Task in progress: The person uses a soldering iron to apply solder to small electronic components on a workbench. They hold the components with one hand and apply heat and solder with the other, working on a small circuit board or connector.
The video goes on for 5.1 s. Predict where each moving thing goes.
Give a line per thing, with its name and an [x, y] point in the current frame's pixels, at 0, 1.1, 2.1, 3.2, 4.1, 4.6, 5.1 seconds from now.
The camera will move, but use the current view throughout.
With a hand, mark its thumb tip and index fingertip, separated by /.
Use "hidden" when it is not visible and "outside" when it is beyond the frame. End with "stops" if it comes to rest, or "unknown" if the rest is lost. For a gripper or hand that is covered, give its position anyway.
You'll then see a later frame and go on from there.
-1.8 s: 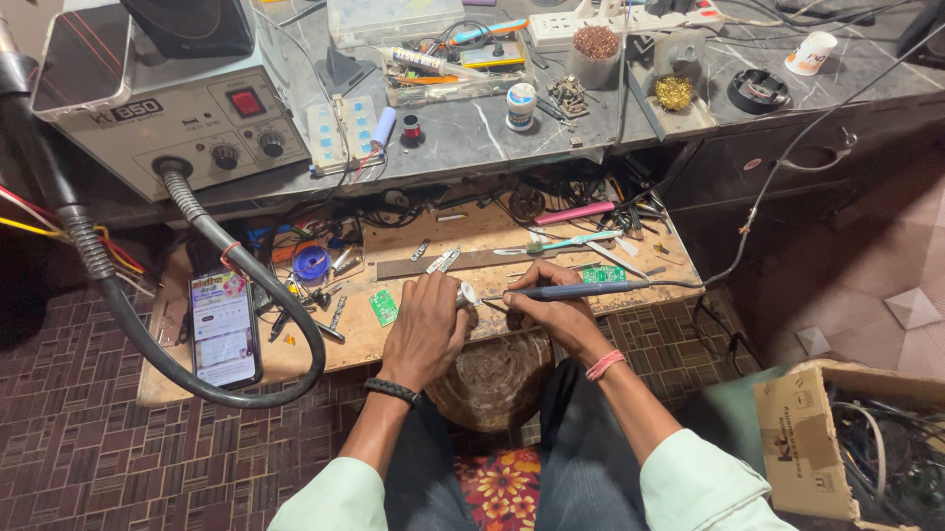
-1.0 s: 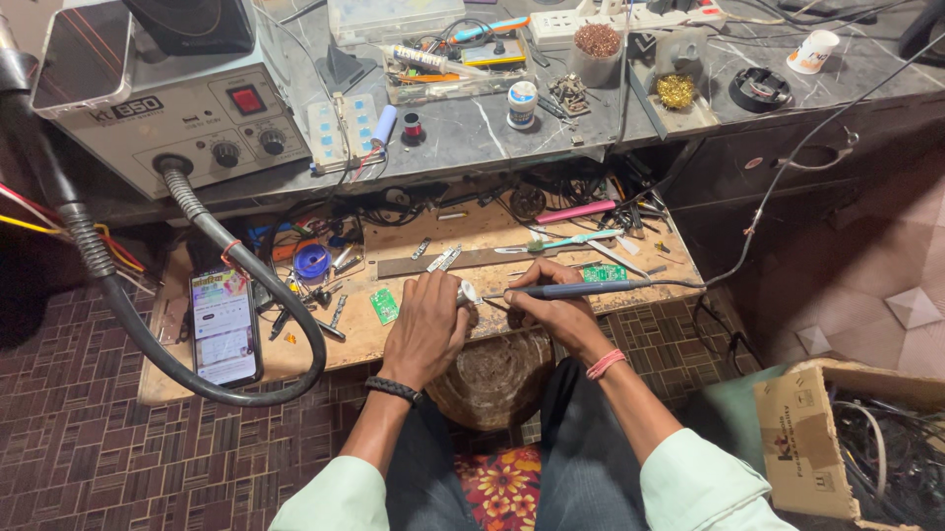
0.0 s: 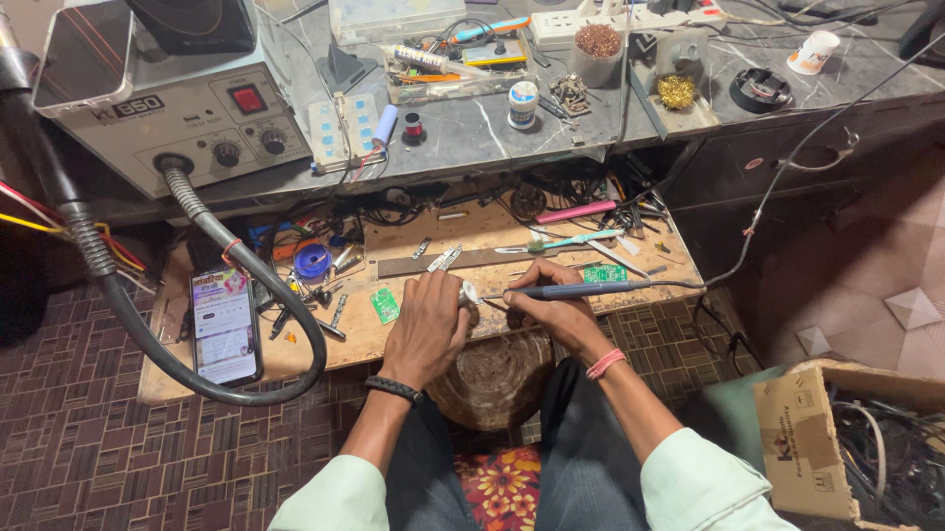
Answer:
right hand: [507, 296]/[516, 293] [509, 294]/[516, 291] [508, 293]/[517, 293] [509, 290]/[517, 290] [514, 288]/[523, 288] [517, 272]/[516, 279] [515, 285]/[512, 274]

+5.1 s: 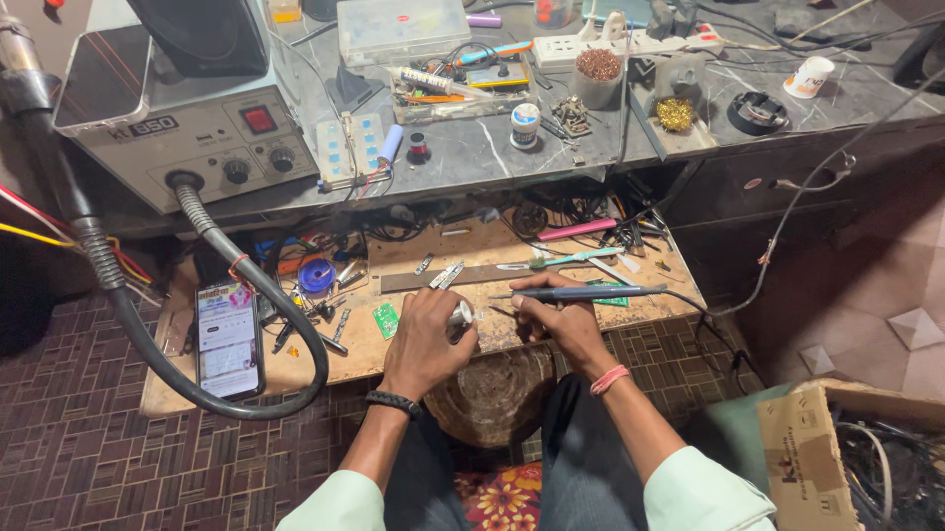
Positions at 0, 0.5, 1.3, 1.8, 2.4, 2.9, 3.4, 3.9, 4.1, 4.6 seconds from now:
blue-grey soldering iron: [573, 292] [574, 293] [575, 292] [556, 308] [554, 308] [556, 304] [569, 302] [555, 309] [565, 311] [554, 305]
left hand: [471, 328]/[463, 314] [472, 327]/[465, 316] [472, 327]/[467, 314] [476, 312]/[457, 280] [483, 318]/[469, 287] stops
right hand: [516, 301]/[513, 291] [516, 303]/[514, 294] [515, 300]/[516, 297] [514, 297]/[511, 280] [512, 294]/[507, 284] [517, 293]/[512, 282] [531, 285]/[528, 276] [516, 298]/[514, 280] [517, 299]/[513, 294] [514, 297]/[512, 281]

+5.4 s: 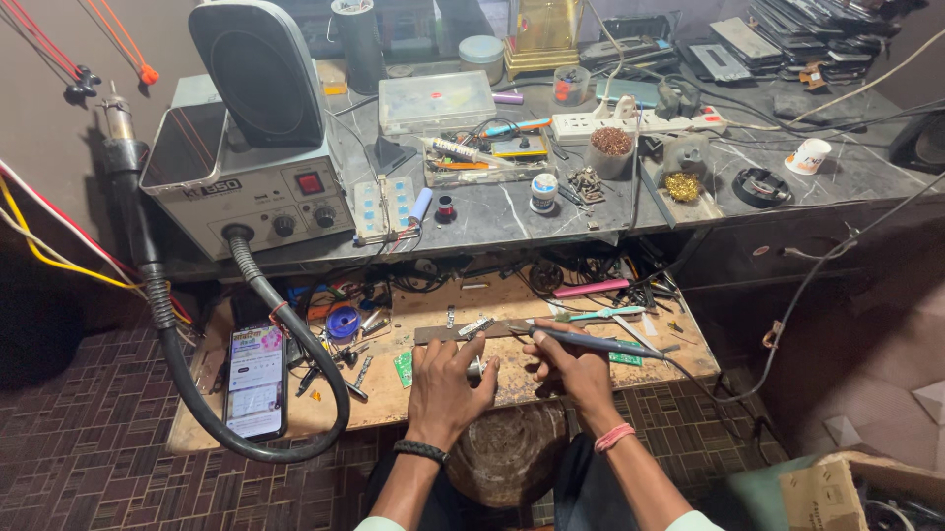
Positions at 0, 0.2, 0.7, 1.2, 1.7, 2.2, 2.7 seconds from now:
blue-grey soldering iron: [585, 341] [584, 341] [576, 350] [570, 362] [553, 375] [559, 368] [572, 363]
right hand: [539, 335]/[535, 323] [537, 337]/[535, 325] [530, 342]/[529, 327] [527, 342]/[522, 324] [518, 359]/[520, 336] [521, 353]/[521, 335] [536, 342]/[538, 329]

